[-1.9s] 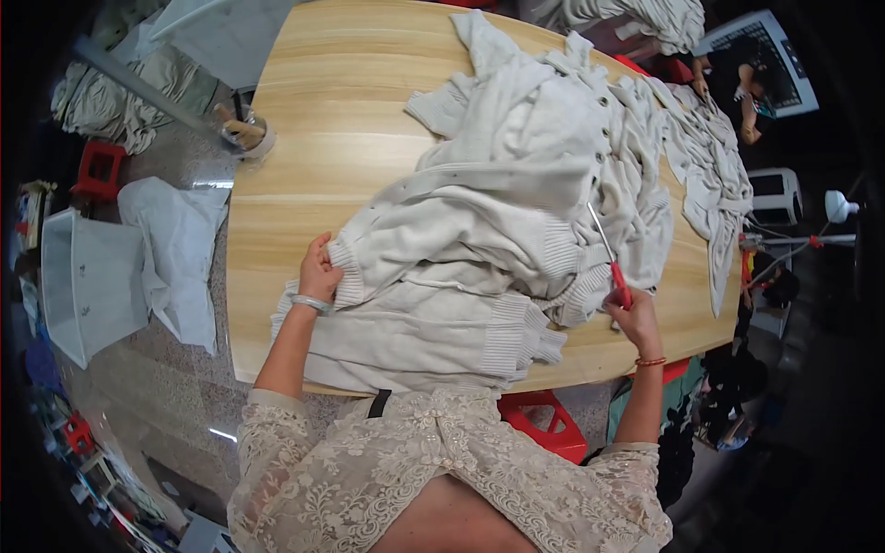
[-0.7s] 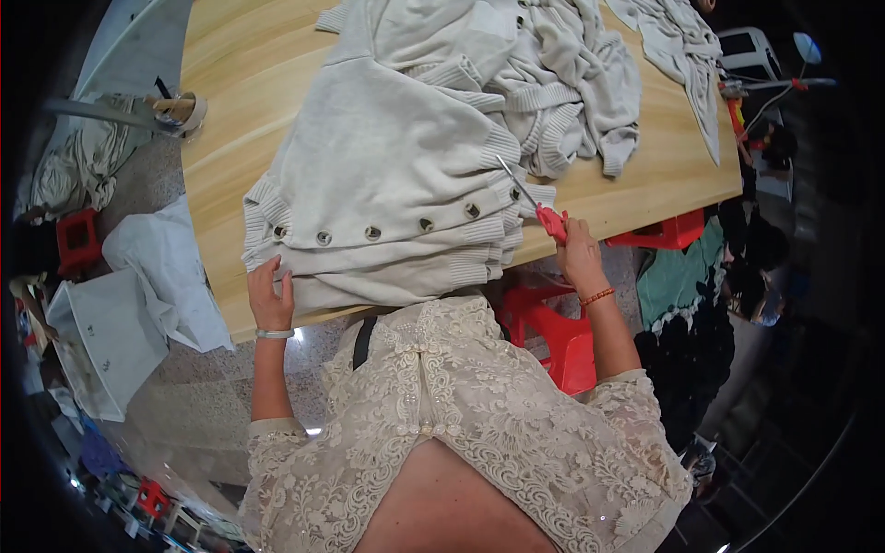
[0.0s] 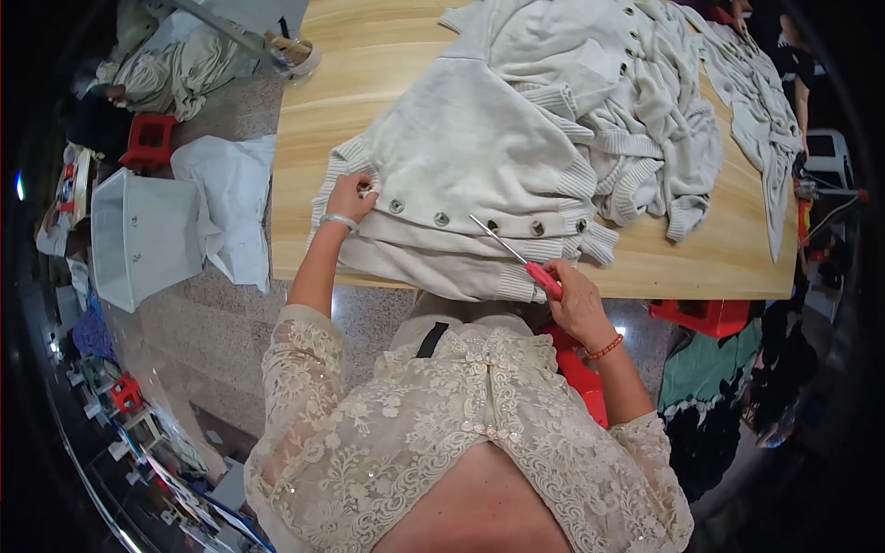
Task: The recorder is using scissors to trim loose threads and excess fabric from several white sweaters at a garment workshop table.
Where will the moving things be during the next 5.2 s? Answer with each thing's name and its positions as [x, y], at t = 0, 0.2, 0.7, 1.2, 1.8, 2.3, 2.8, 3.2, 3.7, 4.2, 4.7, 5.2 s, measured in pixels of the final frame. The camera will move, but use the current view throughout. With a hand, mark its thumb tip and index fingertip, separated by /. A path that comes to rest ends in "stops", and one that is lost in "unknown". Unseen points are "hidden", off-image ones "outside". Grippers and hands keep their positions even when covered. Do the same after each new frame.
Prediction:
red air blow gun with metal nozzle: [539, 276] [510, 272] [425, 259] [482, 267] [509, 276] [516, 281] [540, 288] [586, 295] [609, 298] [621, 294] [599, 212] [495, 46]
off-white buttoned knit cardigan: [470, 155] [461, 157] [456, 156] [452, 157] [464, 157] [480, 158] [494, 167] [503, 167] [511, 167] [497, 160] [462, 157] [438, 151]
left hand: [376, 194]/[366, 181] [363, 205]/[355, 196] [353, 227]/[352, 213] [413, 229]/[405, 204] [434, 229]/[429, 210] [443, 230]/[443, 219] [483, 236]/[482, 229] [519, 237]/[516, 221] [563, 235]/[568, 217] [553, 238]/[554, 225] [360, 183]/[346, 180] [306, 246]/[300, 245]
right hand: [553, 288]/[552, 267] [529, 285]/[521, 265] [435, 277]/[444, 260] [484, 285]/[490, 267] [511, 294]/[519, 282] [521, 298]/[527, 286] [547, 307]/[553, 296] [581, 311]/[589, 303] [605, 314]/[611, 307] [615, 311]/[617, 301] [592, 223]/[599, 226] [483, 67]/[497, 77]

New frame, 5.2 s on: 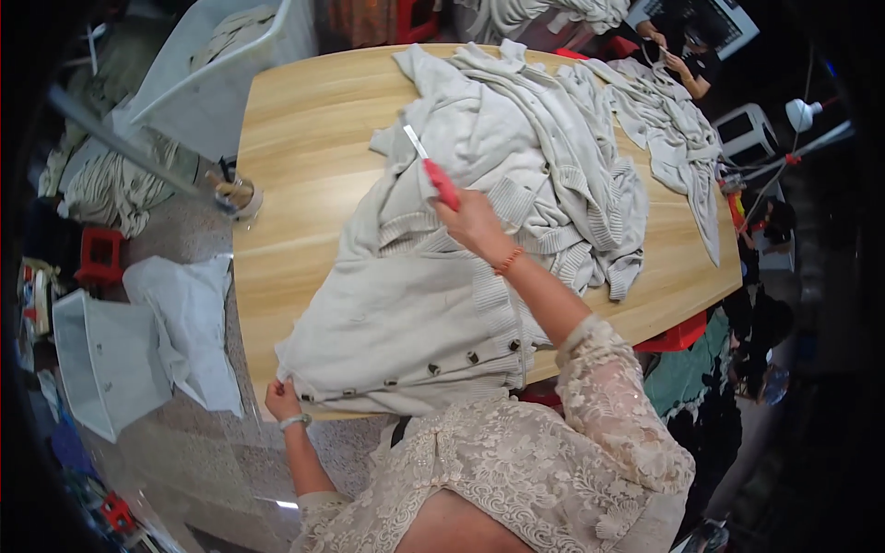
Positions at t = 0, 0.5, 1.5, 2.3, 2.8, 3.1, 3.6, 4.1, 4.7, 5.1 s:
red air blow gun with metal nozzle: [438, 180] [394, 266] [614, 225] [610, 239] [545, 204] [643, 188] [498, 220] [427, 262] [606, 377] [570, 294]
off-white buttoned knit cardigan: [408, 307] [415, 318] [519, 334] stops
off-white buttoned knit cardigan: [477, 138] [477, 138] [477, 138] [481, 199] [438, 301] [458, 286] [421, 245] [444, 246] [419, 364] [393, 316]
left hand: [286, 380]/[280, 379] [341, 264]/[321, 246] [455, 321]/[447, 316] [514, 271]/[512, 233] [375, 418]/[365, 361] [263, 441]/[251, 398] [370, 307]/[368, 297] [382, 331]/[370, 301] [249, 447]/[254, 441] [292, 380]/[285, 367]
right hand: [431, 205]/[444, 210] [404, 292]/[409, 285] [609, 239]/[613, 242] [598, 275]/[600, 241] [537, 235]/[539, 221] [617, 219]/[616, 207] [496, 257]/[491, 243] [433, 296]/[440, 270] [592, 395]/[580, 380] [578, 313]/[582, 311]

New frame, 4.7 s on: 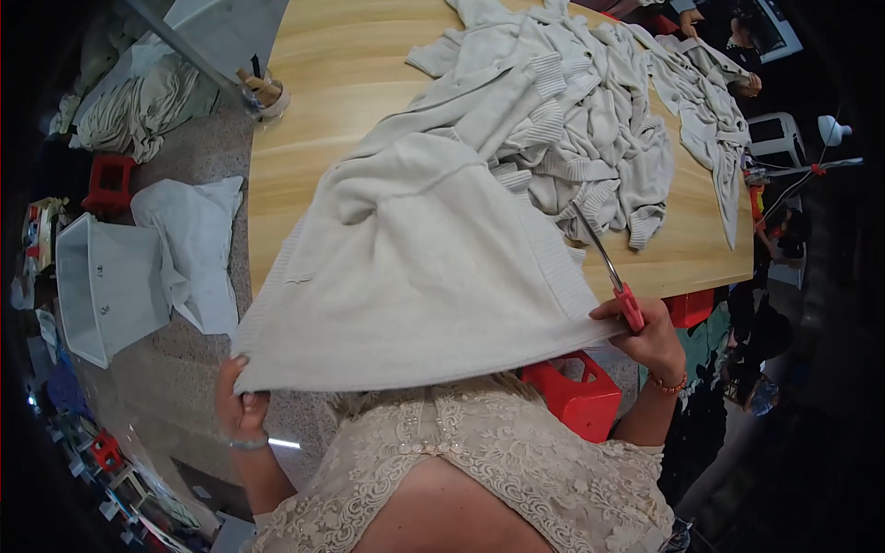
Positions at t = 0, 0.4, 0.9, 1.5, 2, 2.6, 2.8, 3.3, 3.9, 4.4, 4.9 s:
red air blow gun with metal nozzle: [626, 301] [588, 225] [572, 309] [505, 304] [528, 316] [488, 302] [486, 299] [471, 303] [429, 291] [406, 294] [459, 309]
off-white buttoned knit cardigan: [429, 270] [405, 230] [405, 230] [405, 230] [405, 230] [399, 231] [396, 231] [394, 233] [388, 229] [386, 226] [406, 216]
left hand: [236, 351]/[241, 346] [291, 286]/[285, 273] [494, 300]/[512, 266] [492, 296]/[512, 265] [438, 306]/[456, 284] [311, 309]/[320, 292] [306, 262]/[304, 247] [360, 263]/[354, 253] [317, 278]/[313, 257] [314, 294]/[307, 274] [371, 269]/[371, 242]
right hand: [610, 320]/[599, 300] [595, 245]/[599, 245] [583, 322]/[583, 311] [517, 320]/[523, 307] [539, 333]/[535, 312] [505, 312]/[490, 295] [500, 308]/[487, 290] [485, 312]/[478, 298] [434, 307]/[436, 286] [416, 306]/[409, 286] [468, 323]/[476, 310]

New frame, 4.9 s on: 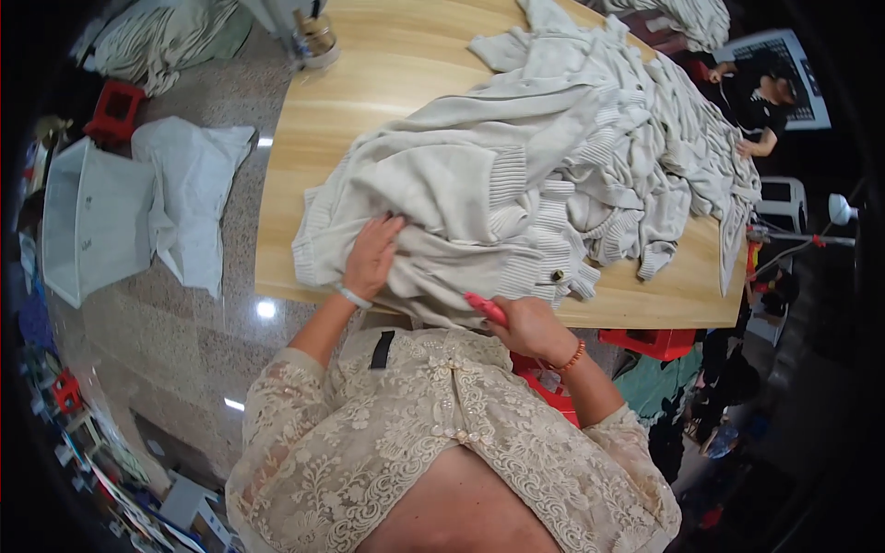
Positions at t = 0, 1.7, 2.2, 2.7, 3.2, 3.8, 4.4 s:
red air blow gun with metal nozzle: [483, 306] [644, 146] [595, 260] [558, 314] [410, 306] [468, 325] [490, 336]
off-white buttoned knit cardigan: [442, 200] [516, 144] [478, 212] [457, 216] [460, 214] [458, 215] [467, 214]
left hand: [395, 248]/[401, 220] [324, 173]/[328, 164] [351, 250]/[362, 223] [331, 268]/[329, 246] [323, 256]/[324, 249] [385, 276]/[383, 263] [418, 281]/[420, 274]
right hand: [490, 322]/[499, 310] [627, 175]/[639, 156] [582, 281]/[593, 266] [559, 325]/[566, 314] [421, 325]/[427, 307] [467, 344]/[477, 329] [492, 353]/[500, 342]

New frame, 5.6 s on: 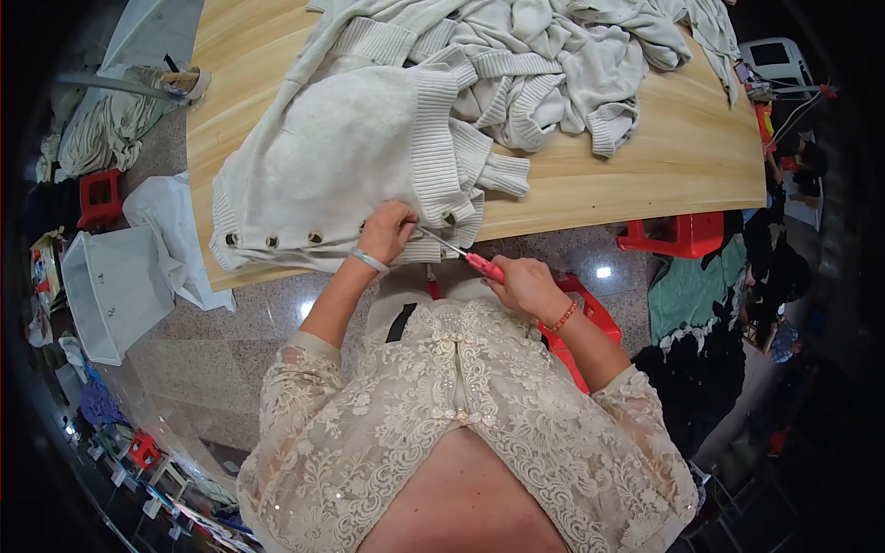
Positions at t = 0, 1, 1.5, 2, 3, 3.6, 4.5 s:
red air blow gun with metal nozzle: [481, 264] [524, 255] [526, 247] [570, 84] outside hidden hidden
off-white buttoned knit cardigan: [346, 159] [338, 158] [348, 167] [364, 153] stops
off-white buttoned knit cardigan: [408, 17] [408, 17] [408, 17] [418, 19] outside outside outside
left hand: [411, 225]/[411, 217] [448, 229]/[453, 215] [451, 236]/[450, 232] [367, 84]/[354, 64] [365, 29]/outside unknown
right hand: [492, 279]/[500, 271] [533, 273]/[543, 266] [532, 266]/[538, 256] [553, 87]/[559, 110] outside unknown

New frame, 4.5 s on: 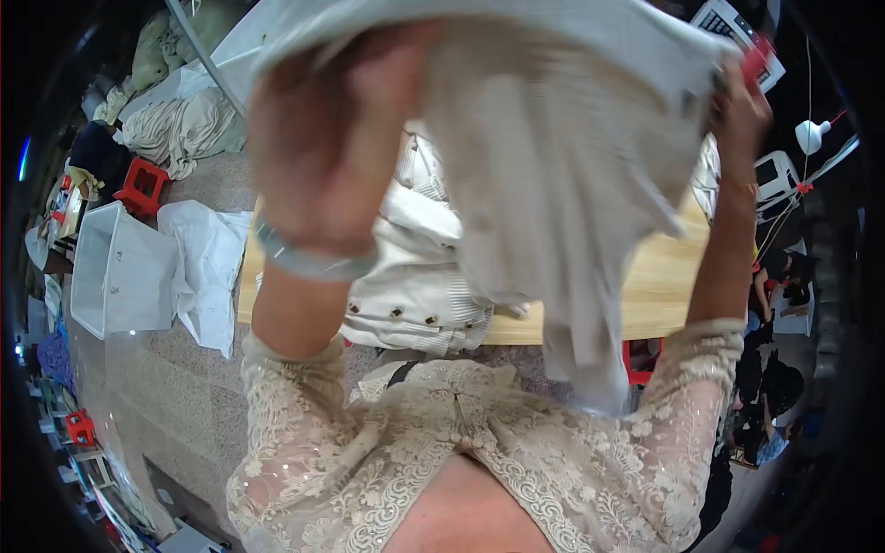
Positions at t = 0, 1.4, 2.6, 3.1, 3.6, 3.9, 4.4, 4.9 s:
red air blow gun with metal nozzle: [754, 61] [554, 307] [473, 279] [541, 285] [437, 270] [369, 257] [454, 180] [443, 120]
off-white buttoned knit cardigan: [567, 152] [389, 255] [384, 246] [384, 246] [384, 246] [389, 243] [388, 244] [388, 260]
left hand: [308, 41]/outside [253, 292]/[256, 293] [468, 276]/[475, 242] [468, 279]/[474, 243] [377, 251]/[360, 222] [311, 237]/[308, 220] [305, 228]/[297, 228] [295, 221]/[290, 204]
right hand: [716, 58]/[713, 64] [541, 323]/[540, 307] [484, 292]/[486, 280] [540, 299]/[547, 287] [441, 284]/[445, 269] [379, 270]/[385, 255] [437, 193]/[459, 203] [433, 140]/[447, 136]

